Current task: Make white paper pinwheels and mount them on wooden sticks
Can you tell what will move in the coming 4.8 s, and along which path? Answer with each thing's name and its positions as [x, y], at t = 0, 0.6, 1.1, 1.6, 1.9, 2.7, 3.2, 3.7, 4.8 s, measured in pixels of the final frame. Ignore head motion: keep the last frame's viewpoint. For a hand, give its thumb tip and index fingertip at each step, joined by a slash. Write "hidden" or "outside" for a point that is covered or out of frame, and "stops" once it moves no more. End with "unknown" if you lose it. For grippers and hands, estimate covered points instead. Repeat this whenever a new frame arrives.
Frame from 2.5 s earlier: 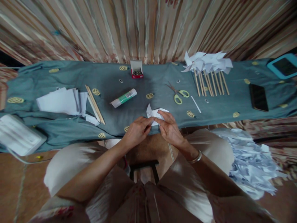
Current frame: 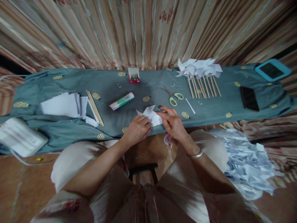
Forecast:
left hand: [151, 127]/[149, 128] [147, 123]/[147, 123] [143, 119]/[146, 117] [143, 119]/[146, 119] [145, 117]/[147, 118] [146, 117]/[145, 118] [146, 117]/[146, 118] [147, 117]/[145, 119] [142, 110]/[143, 110]
right hand: [164, 118]/[156, 114] [160, 119]/[152, 114] [160, 120]/[152, 115] [158, 120]/[151, 115] [158, 120]/[152, 115] [159, 120]/[151, 116] [159, 120]/[151, 116] [158, 121]/[151, 116] [151, 128]/[149, 120]

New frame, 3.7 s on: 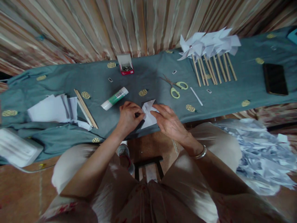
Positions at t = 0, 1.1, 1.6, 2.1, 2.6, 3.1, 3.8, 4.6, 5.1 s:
white folded paper pinwheel: [149, 114] [148, 115] [147, 114] [147, 115] [147, 113] [147, 110] [147, 110] [142, 106] [137, 101]
left hand: [144, 114]/[143, 116] [138, 107]/[139, 107] [138, 113]/[136, 115] [142, 121]/[137, 118] [139, 118]/[136, 115] [141, 117]/[139, 114] [140, 106]/[144, 109] [145, 108]/[141, 105] [138, 101]/[135, 98]
right hand: [158, 118]/[149, 113] [149, 127]/[147, 118] [149, 124]/[147, 119] [150, 128]/[147, 118] [150, 122]/[146, 118] [153, 116]/[147, 118] [154, 117]/[145, 115] [146, 120]/[140, 110] [140, 120]/[135, 108]

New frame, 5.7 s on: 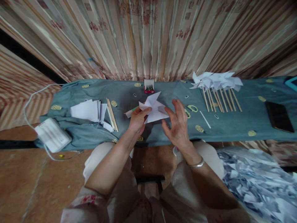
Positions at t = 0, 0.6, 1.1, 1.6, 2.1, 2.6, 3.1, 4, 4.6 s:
white folded paper pinwheel: [153, 109] [157, 112] [159, 115] stops
left hand: [154, 108]/[150, 107] [157, 112]/[153, 107] [160, 116]/[156, 110] [162, 117]/[157, 110] stops
right hand: [164, 120]/[162, 107] [169, 124]/[164, 118] [167, 124]/[163, 124] [165, 122]/[164, 123] [165, 121]/[165, 123] stops

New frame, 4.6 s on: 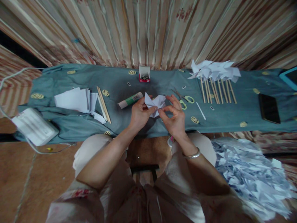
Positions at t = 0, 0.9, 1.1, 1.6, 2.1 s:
right hand: [160, 110]/[160, 114] [163, 105]/[164, 101] [159, 107]/[161, 101] stops

